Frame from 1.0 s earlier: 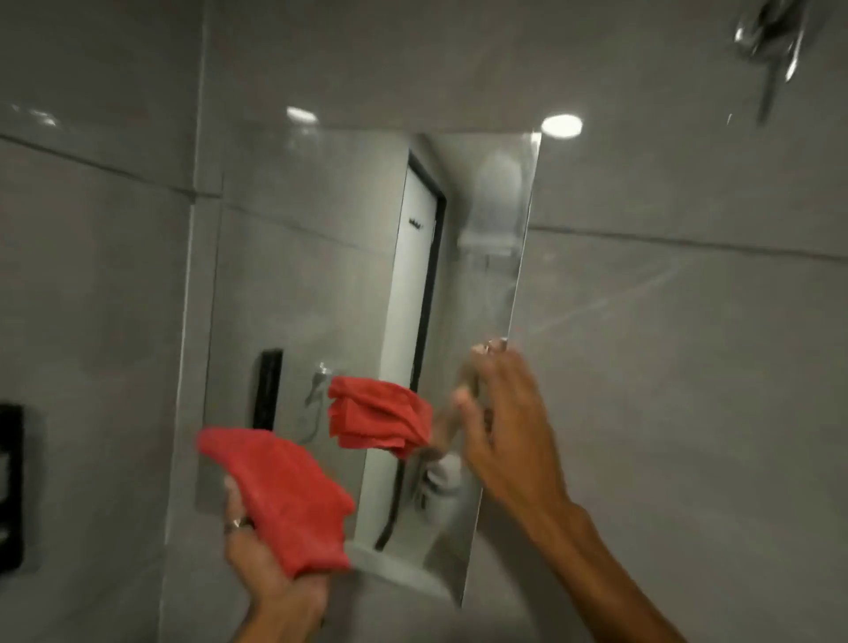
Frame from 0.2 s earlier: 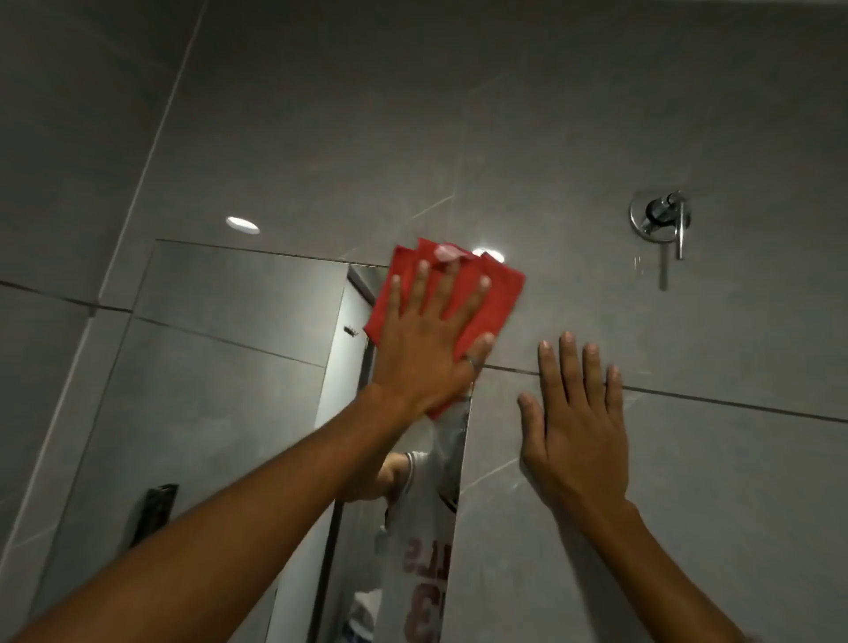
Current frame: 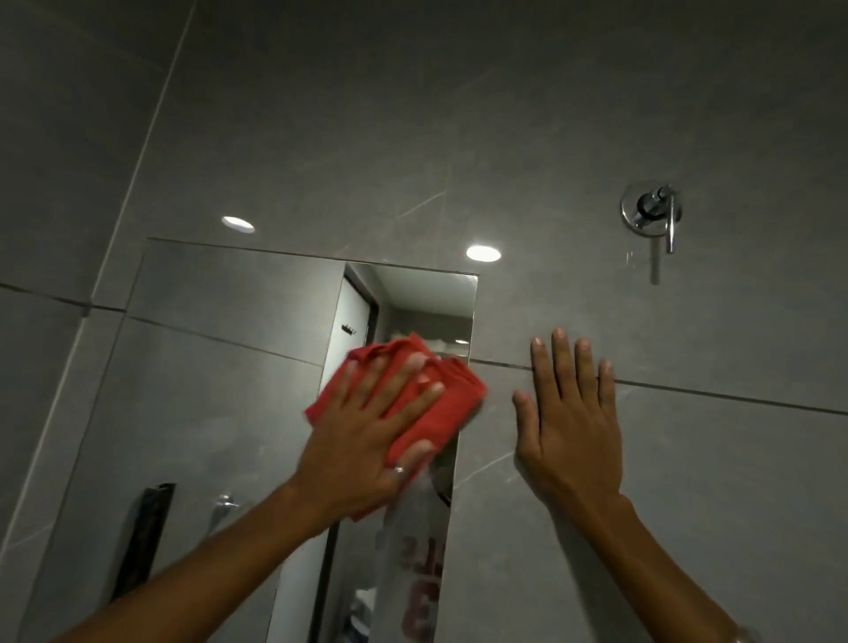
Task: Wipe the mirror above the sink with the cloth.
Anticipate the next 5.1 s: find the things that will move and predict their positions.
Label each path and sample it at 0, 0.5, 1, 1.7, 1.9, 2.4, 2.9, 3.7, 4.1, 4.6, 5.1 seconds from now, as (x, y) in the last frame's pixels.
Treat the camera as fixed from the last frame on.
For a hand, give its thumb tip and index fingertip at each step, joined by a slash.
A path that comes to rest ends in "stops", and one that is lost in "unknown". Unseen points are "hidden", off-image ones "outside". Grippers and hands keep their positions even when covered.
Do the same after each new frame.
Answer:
red cloth: (398, 404) (421, 402) (381, 314) outside outside (399, 508) (264, 289) (201, 393) (100, 538) outside outside
left hand: (428, 442)/(428, 376) (457, 442)/(446, 376) (434, 327)/(399, 275) outside outside (437, 540)/(422, 470) (302, 292)/(282, 247) (210, 403)/(211, 350) (118, 542)/(72, 516) outside outside
right hand: (524, 392)/(549, 339) (527, 399)/(550, 347) (510, 429)/(539, 376) (496, 602)/(518, 545) (494, 607)/(520, 550) (502, 555)/(518, 489) (452, 422)/(483, 369) (458, 447)/(485, 391) (435, 540)/(471, 480) (439, 540)/(472, 487) (441, 545)/(468, 486)

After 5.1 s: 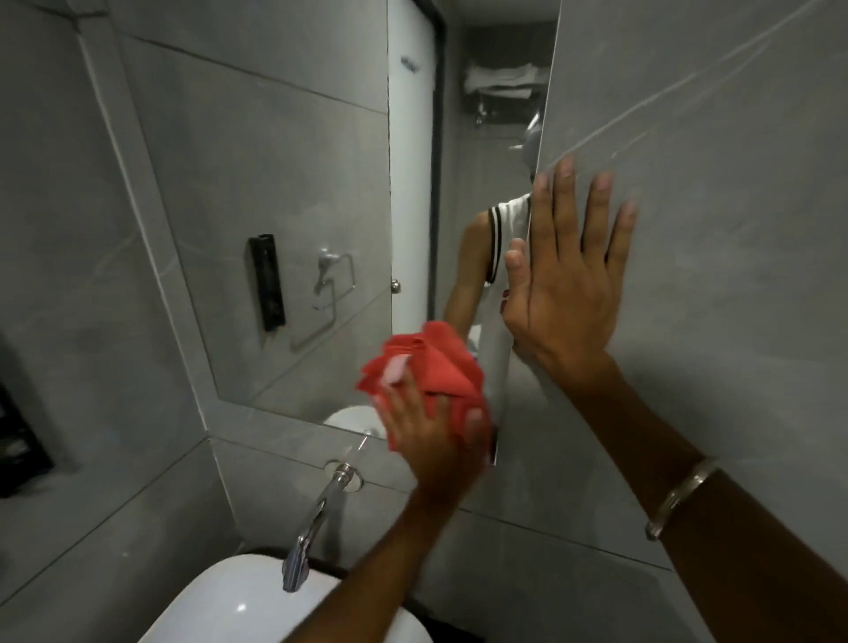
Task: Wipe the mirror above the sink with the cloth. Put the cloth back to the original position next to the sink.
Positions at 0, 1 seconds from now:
red cloth: (424, 382) outside
left hand: (472, 402)/(439, 363) outside
right hand: (521, 240)/(557, 173) outside

